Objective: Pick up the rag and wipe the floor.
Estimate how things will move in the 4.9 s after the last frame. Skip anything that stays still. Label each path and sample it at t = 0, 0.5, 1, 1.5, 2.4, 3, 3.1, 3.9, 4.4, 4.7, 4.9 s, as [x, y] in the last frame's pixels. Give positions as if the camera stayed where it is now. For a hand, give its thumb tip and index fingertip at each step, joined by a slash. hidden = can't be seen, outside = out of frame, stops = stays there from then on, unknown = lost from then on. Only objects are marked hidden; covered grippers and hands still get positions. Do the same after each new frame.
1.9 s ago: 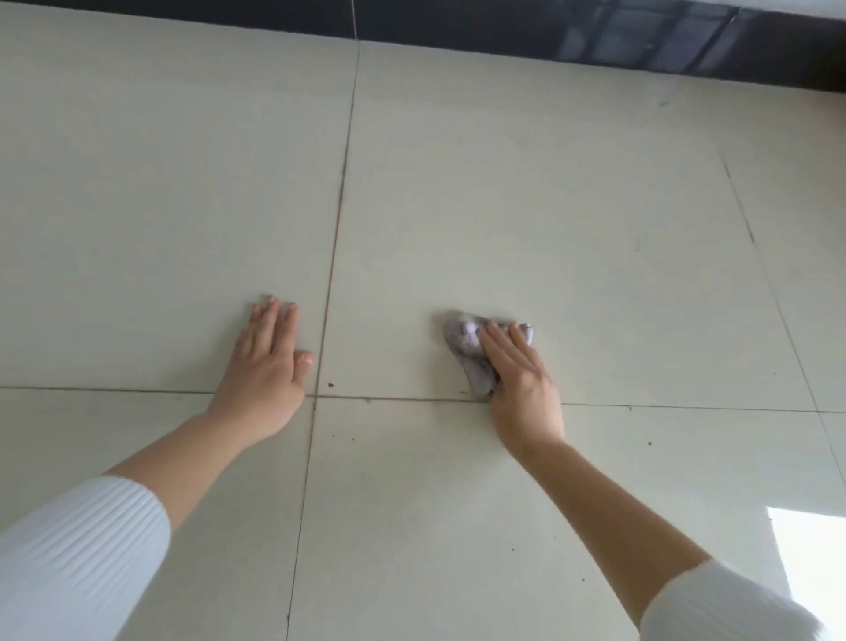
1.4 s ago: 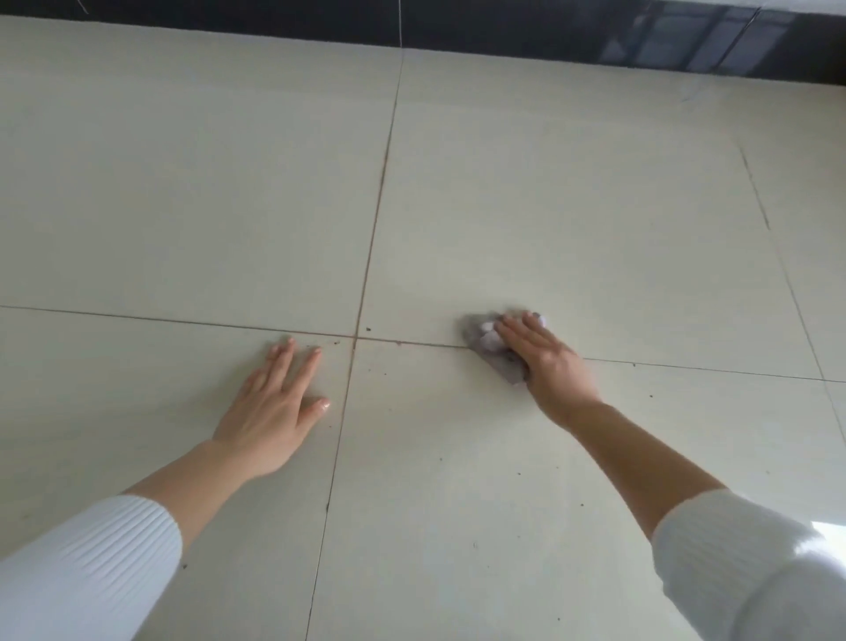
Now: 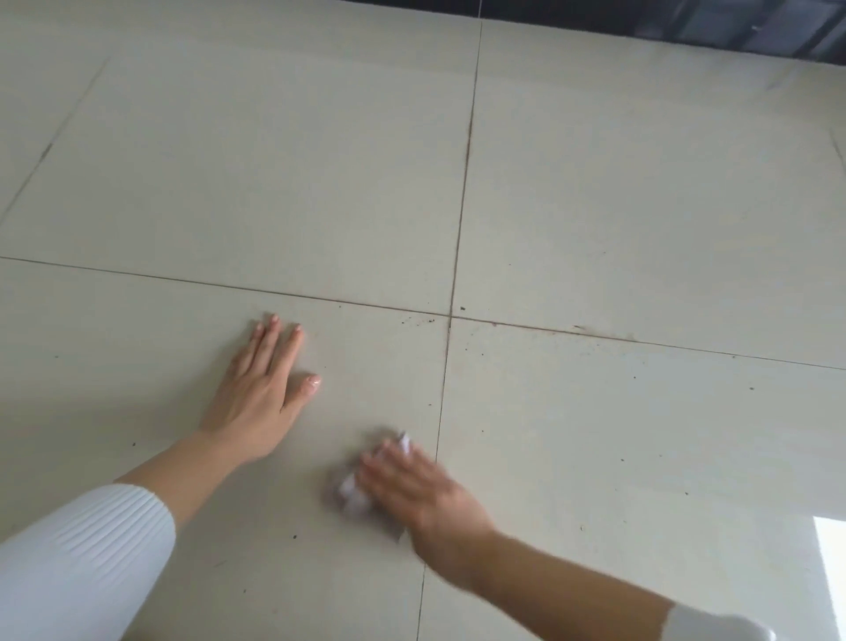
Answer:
crumpled gray rag: [370, 482] [521, 284] [356, 459] [380, 287] [253, 359] [477, 198] [447, 197] [434, 161] [288, 232] [399, 132] [404, 90]
left hand: [314, 378]/[292, 323] [311, 379]/[292, 322] [307, 373]/[285, 321] [259, 353]/[232, 310] [194, 320]/[220, 308] [251, 218]/[229, 188] [252, 204]/[230, 173] [250, 207]/[233, 176] stops
right hand: [413, 497]/[369, 473] [544, 306]/[533, 260] [399, 456]/[355, 439] [407, 317]/[386, 280] [290, 369]/[260, 348] [486, 221]/[494, 182] [449, 221]/[460, 185] [451, 182]/[444, 143] [317, 241]/[287, 222] [413, 148]/[404, 118] [411, 107]/[413, 75]

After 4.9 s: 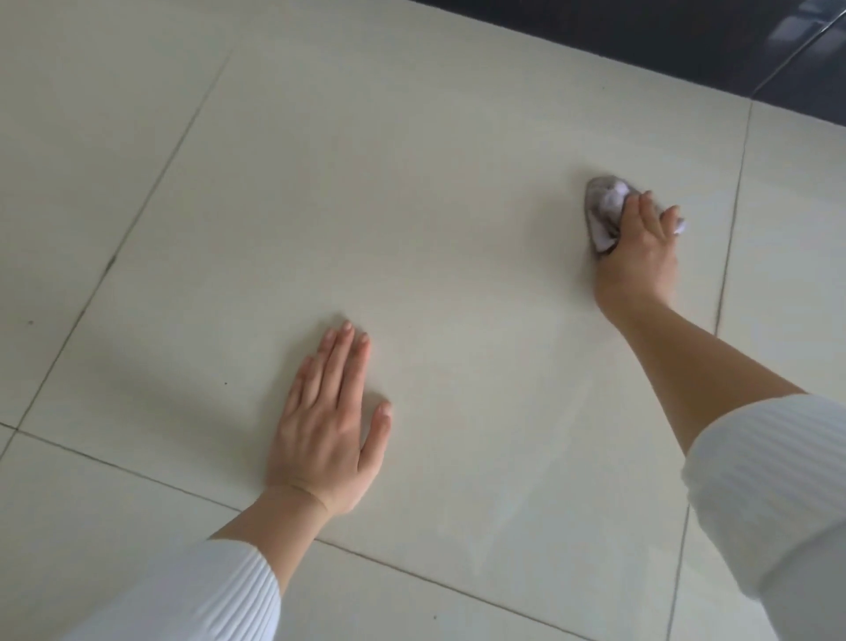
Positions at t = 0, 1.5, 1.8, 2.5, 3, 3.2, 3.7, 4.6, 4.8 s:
crumpled gray rag: [615, 211] [393, 482] [442, 330] [288, 330] [591, 306] [468, 358] [190, 517] [306, 322] [153, 465]
left hand: [380, 403]/[357, 339] [279, 356]/[266, 293] [210, 312]/[188, 258] [209, 314]/[194, 263] [212, 314]/[194, 262] [213, 314]/[196, 262] [217, 321]/[203, 260] [170, 342]/[188, 274] [181, 342]/[184, 286]
right hand: [622, 243]/[636, 192] [439, 513]/[386, 469] [485, 354]/[453, 303] [332, 347]/[296, 313] [591, 353]/[608, 296] [475, 392]/[482, 337] [188, 562]/[212, 488] [319, 353]/[316, 306] [181, 495]/[169, 451]

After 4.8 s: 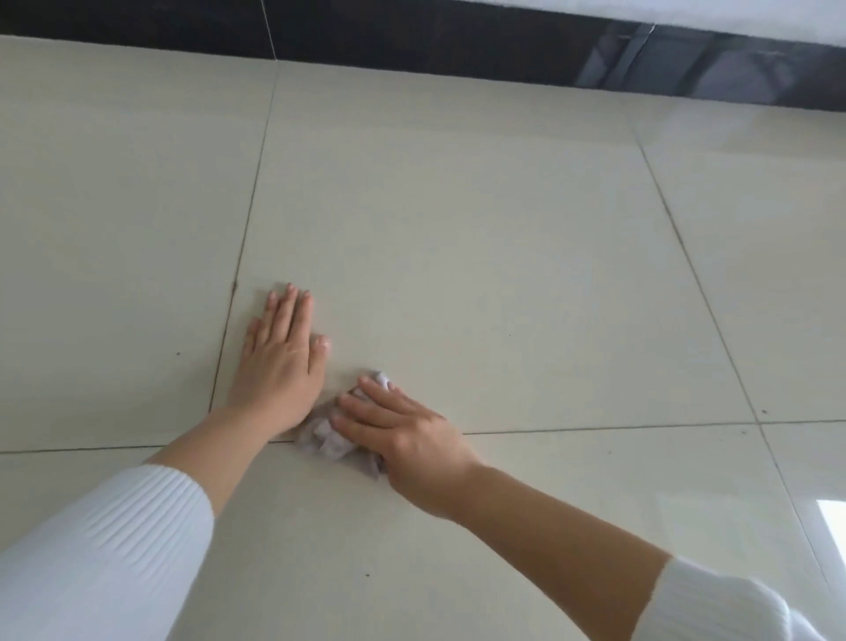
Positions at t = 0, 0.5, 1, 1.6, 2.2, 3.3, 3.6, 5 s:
crumpled gray rag: [340, 431] [542, 278] [485, 336] [634, 383] [473, 556] outside [485, 411] outside
left hand: [318, 332]/[302, 289] [340, 357]/[305, 317] [343, 361]/[308, 319] [350, 414]/[327, 359] [353, 418]/[332, 365] [343, 458]/[323, 395] [256, 502]/[217, 429] [181, 572]/[154, 480]
right hand: [379, 440]/[343, 421] [561, 287]/[545, 262] [508, 365]/[484, 326] [653, 406]/[642, 364] [510, 577]/[475, 533] outside [518, 428]/[491, 383] outside

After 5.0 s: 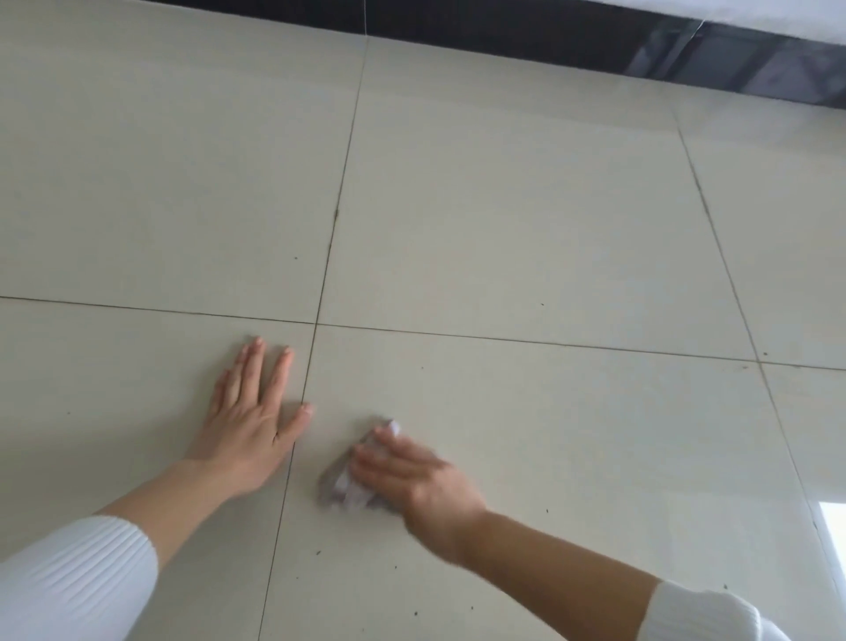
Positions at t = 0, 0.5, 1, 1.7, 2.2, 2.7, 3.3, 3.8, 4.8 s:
crumpled gray rag: [360, 476] [567, 298] [303, 526] [431, 220] [281, 301] [421, 131] [398, 189] [344, 322] [222, 462]
left hand: [305, 403]/[279, 346] [303, 404]/[278, 343] [297, 395]/[286, 346] [242, 269]/[223, 241] [229, 269]/[224, 245] [230, 272]/[226, 247] [231, 274]/[224, 247] [233, 274]/[225, 247] [198, 346]/[187, 313]
right hand: [401, 484]/[355, 466] [580, 319]/[571, 297] [344, 516]/[308, 512] [428, 230]/[425, 209] [310, 309]/[281, 299] [430, 150]/[430, 125] [437, 207]/[400, 175] [386, 344]/[342, 315] [275, 461]/[232, 458]

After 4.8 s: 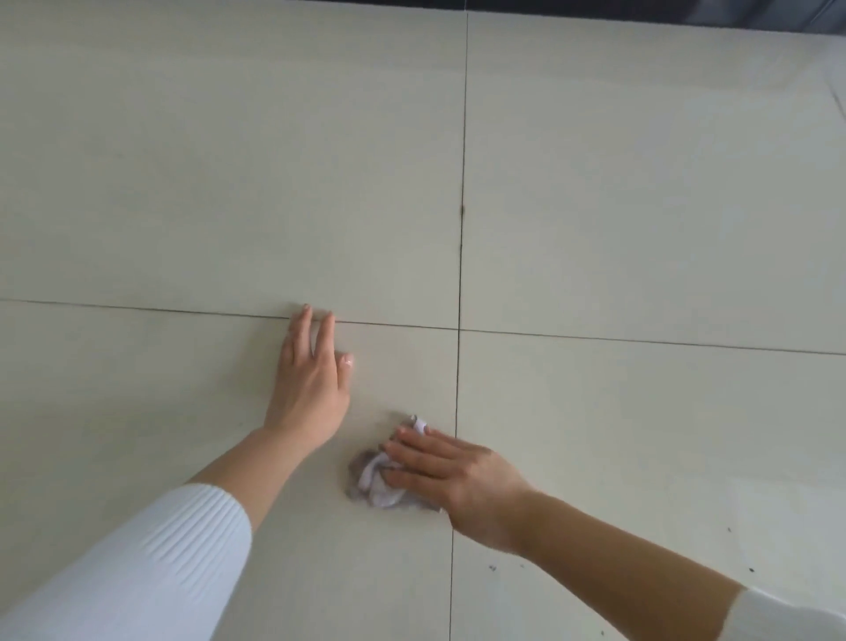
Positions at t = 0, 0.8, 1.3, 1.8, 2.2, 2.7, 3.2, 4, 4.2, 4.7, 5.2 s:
crumpled gray rag: [386, 473] [348, 415] [434, 306] [217, 487] [424, 289] [194, 482] [404, 224] [353, 198] [404, 134] [270, 221] [363, 103]
left hand: [343, 355]/[326, 320] [233, 444]/[213, 382] [184, 407]/[172, 368] [166, 399]/[179, 363] [172, 363]/[171, 323] [173, 362]/[168, 323] [181, 286]/[175, 258] [196, 247]/[184, 220] [199, 249]/[185, 222] stops
right hand: [438, 474]/[391, 468] [393, 455]/[356, 407] [474, 343]/[444, 284] [264, 501]/[220, 487] [468, 316]/[432, 273] [232, 478]/[205, 476] [424, 244]/[417, 200] [384, 216]/[358, 188] [410, 152]/[411, 123] [294, 233]/[273, 219] [364, 129]/[369, 93]

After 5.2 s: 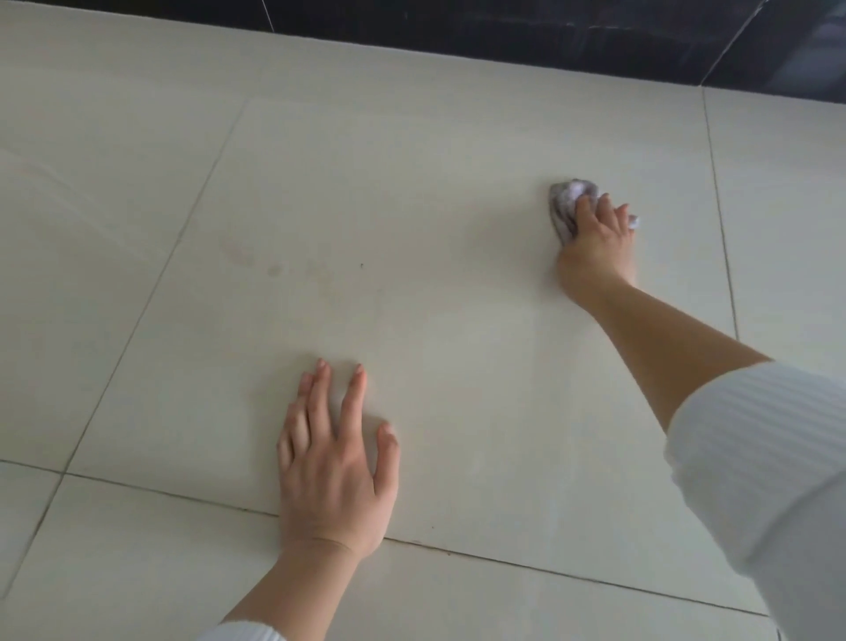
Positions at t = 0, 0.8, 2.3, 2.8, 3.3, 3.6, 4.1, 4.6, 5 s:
crumpled gray rag: [578, 210] [500, 365] outside outside [608, 560] [244, 600] [404, 494] outside [299, 438]
left hand: [380, 428]/[354, 375] [380, 428]/[355, 378] outside/[255, 607] outside outside outside outside outside/[12, 575] outside
right hand: [577, 245]/[584, 196] [549, 427]/[498, 355] outside outside [602, 633]/[632, 545] outside/[265, 584] [436, 566]/[418, 476] outside [332, 496]/[314, 413]

